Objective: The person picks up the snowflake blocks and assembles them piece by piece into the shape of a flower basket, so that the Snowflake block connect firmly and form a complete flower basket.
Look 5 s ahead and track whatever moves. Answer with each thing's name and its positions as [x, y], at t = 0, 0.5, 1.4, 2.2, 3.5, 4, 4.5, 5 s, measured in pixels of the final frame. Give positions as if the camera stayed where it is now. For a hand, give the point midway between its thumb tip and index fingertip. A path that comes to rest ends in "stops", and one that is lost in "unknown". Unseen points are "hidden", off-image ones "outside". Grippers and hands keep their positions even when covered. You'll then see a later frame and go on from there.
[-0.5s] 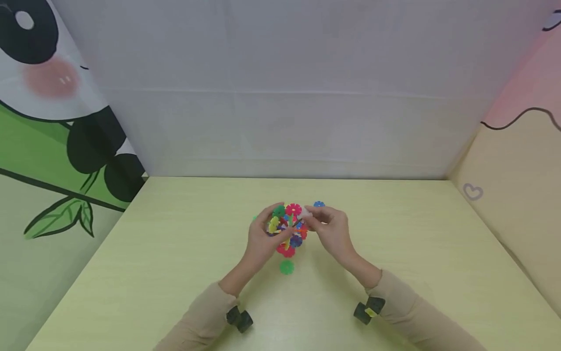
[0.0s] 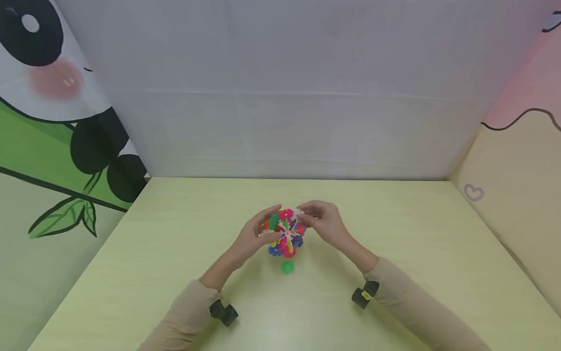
multicolored snowflake block basket: [286, 232] [268, 230] [273, 231] [290, 227] [280, 229] stops
white snowflake block: [297, 213] [276, 212] [282, 213] [299, 206] [288, 211] stops
blue snowflake block: hidden [300, 229] [304, 226] [312, 213] [300, 218] stops
left hand: [274, 219] [255, 218] [258, 219] [275, 214] stops
right hand: [289, 213] [288, 214] [295, 225] [302, 214] [290, 217] stops

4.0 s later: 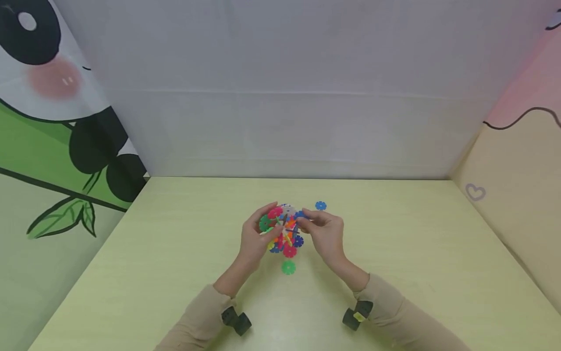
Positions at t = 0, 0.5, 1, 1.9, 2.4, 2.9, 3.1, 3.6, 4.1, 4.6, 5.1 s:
multicolored snowflake block basket: [281, 227] [280, 225] [282, 226] [284, 227] [268, 222] [252, 223] [252, 224] [262, 224] [281, 218] [288, 212] [287, 214]
white snowflake block: [288, 209] [287, 206] [289, 206] [292, 209] [273, 201] [255, 202] [255, 202] [263, 202] [282, 195] stops
blue snowflake block: [300, 215] [299, 212] [302, 212] [302, 216] [284, 206] [267, 207] [268, 208] [276, 205] [295, 200] [301, 194] [300, 198]
dark blue snowflake block: [298, 241] [298, 241] [298, 241] [298, 241] [298, 241] [297, 241] [297, 241] [300, 228] [309, 212] stops
left hand: [273, 213] [270, 211] [272, 212] [275, 212] [257, 209] [239, 210] [240, 212] [249, 211] [268, 207] [275, 202] [276, 205]
right hand: [292, 214] [293, 212] [294, 212] [294, 216] [292, 214] [288, 239] [289, 241] [292, 228] [300, 211] stops

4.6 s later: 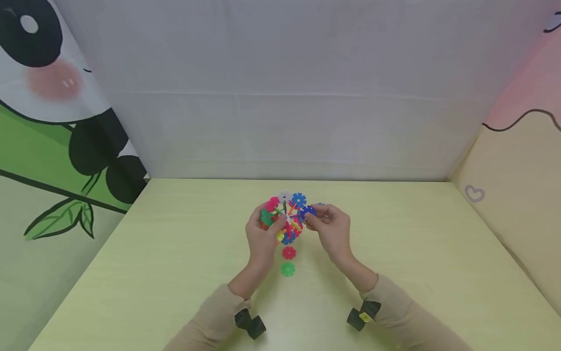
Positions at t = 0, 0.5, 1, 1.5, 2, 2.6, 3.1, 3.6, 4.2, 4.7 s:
multicolored snowflake block basket: [286, 217] [285, 219] [290, 218] [290, 239] [287, 246] [272, 240] [273, 240] [277, 238] [291, 226] [293, 227]
white snowflake block: [285, 197] [284, 201] [287, 197] [275, 228] [269, 236] [253, 232] [254, 232] [257, 230] [271, 219] [275, 220]
blue snowflake block: [299, 200] [298, 204] [302, 199] [288, 219] [281, 226] [264, 222] [265, 222] [268, 220] [281, 209] [284, 208]
dark blue snowflake block: [308, 212] [307, 215] [311, 209] [302, 221] [296, 227] [280, 221] [282, 222] [284, 218] [298, 206] [300, 206]
left hand: [273, 207] [274, 211] [272, 209] [281, 221] [278, 229] [260, 223] [261, 223] [263, 221] [278, 209] [281, 210]
right hand: [300, 212] [298, 214] [303, 210] [296, 219] [291, 223] [313, 202] [312, 208] [313, 207] [308, 210] [308, 213]

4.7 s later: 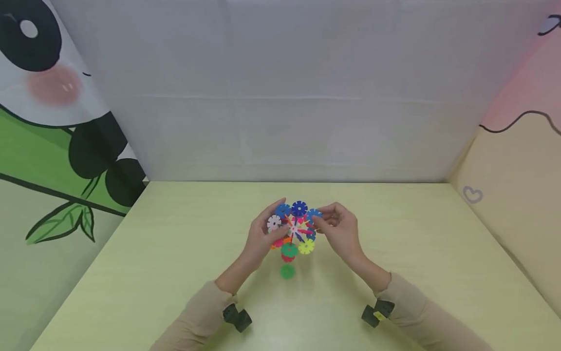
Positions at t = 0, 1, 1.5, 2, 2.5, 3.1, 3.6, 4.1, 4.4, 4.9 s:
multicolored snowflake block basket: [292, 229] [294, 237] [292, 241] [290, 238] [255, 233] [250, 235] [272, 235] [289, 234] [291, 233] [293, 230]
white snowflake block: [274, 222] [274, 235] [272, 239] [270, 237] [235, 233] [230, 235] [250, 236] [268, 236] [269, 236] [273, 236]
blue snowflake block: [283, 211] [278, 223] [277, 228] [274, 225] [238, 222] [234, 223] [254, 225] [268, 225] [271, 223] [274, 222]
dark blue snowflake block: [299, 209] [293, 214] [291, 219] [287, 216] [252, 213] [248, 215] [267, 216] [281, 215] [284, 212] [285, 210]
blue snowflake block: [315, 215] [307, 217] [305, 221] [301, 218] [268, 216] [263, 217] [283, 217] [297, 215] [300, 212] [301, 209]
pink snowflake block: [288, 255] [288, 255] [288, 255] [288, 255] [288, 255] [291, 256] [304, 228] [308, 225] [309, 223] [311, 218]
left hand: [280, 212] [285, 221] [284, 225] [279, 223] [245, 219] [241, 221] [260, 223] [275, 221] [278, 218] [280, 216]
right hand: [307, 216] [301, 219] [298, 224] [297, 218] [284, 244] [284, 254] [297, 225] [302, 223] [303, 222] [304, 217]

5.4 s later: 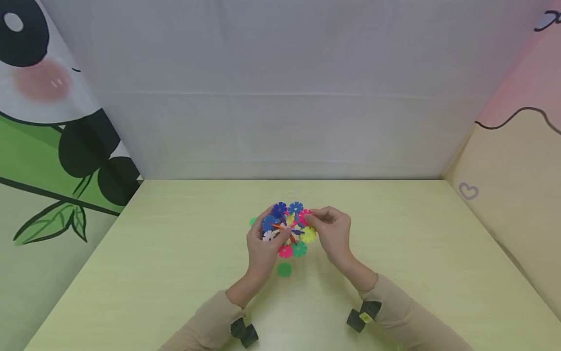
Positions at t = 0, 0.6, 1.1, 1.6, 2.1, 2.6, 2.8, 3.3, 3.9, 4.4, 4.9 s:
multicolored snowflake block basket: [289, 229] [289, 230] [290, 226] [305, 230] [311, 227] [340, 218] [355, 218] [363, 221] stops
white snowflake block: [268, 236] [268, 236] [267, 230] [286, 233] [292, 230] hidden hidden hidden hidden hidden hidden
blue snowflake block: [269, 223] [269, 223] [270, 217] [288, 219] [294, 216] [325, 206] [340, 207] [349, 209] stops
dark blue snowflake block: [280, 210] [281, 210] [282, 208] [297, 211] [306, 209] [334, 200] [350, 201] [357, 205] stops
blue snowflake block: [296, 208] [297, 208] [298, 207] [311, 212] [320, 211] [347, 203] [362, 203] [370, 207] stops
pink snowflake block: [305, 216] [305, 217] [307, 218] [320, 221] [328, 222] [355, 212] [369, 212] [377, 215] stops
left hand: [276, 216] [276, 215] [276, 213] [290, 224] [298, 222] [323, 213] [336, 214] [345, 216] [346, 217] [331, 214] [293, 231]
right hand: [298, 215] [298, 215] [300, 221] [306, 228] [313, 227] [342, 215] [355, 216] [363, 217] [368, 216] [379, 210] [357, 211]

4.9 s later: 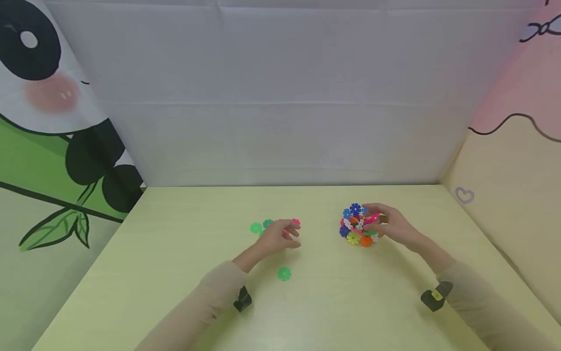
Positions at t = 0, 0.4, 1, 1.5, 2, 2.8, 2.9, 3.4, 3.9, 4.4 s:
light green snowflake block: [284, 274] [284, 274] [284, 275] [283, 278] [272, 273] [276, 242] [278, 241] [283, 246] [286, 249] [273, 255]
left hand: [291, 237] [276, 267] [278, 277] [277, 278] [263, 270] [268, 241] [270, 240] [276, 248] [277, 249] [263, 254]
right hand: [355, 216] [333, 228] [307, 238] [280, 235] [274, 242] [281, 234] [281, 233] [284, 243] [283, 240] [287, 217]

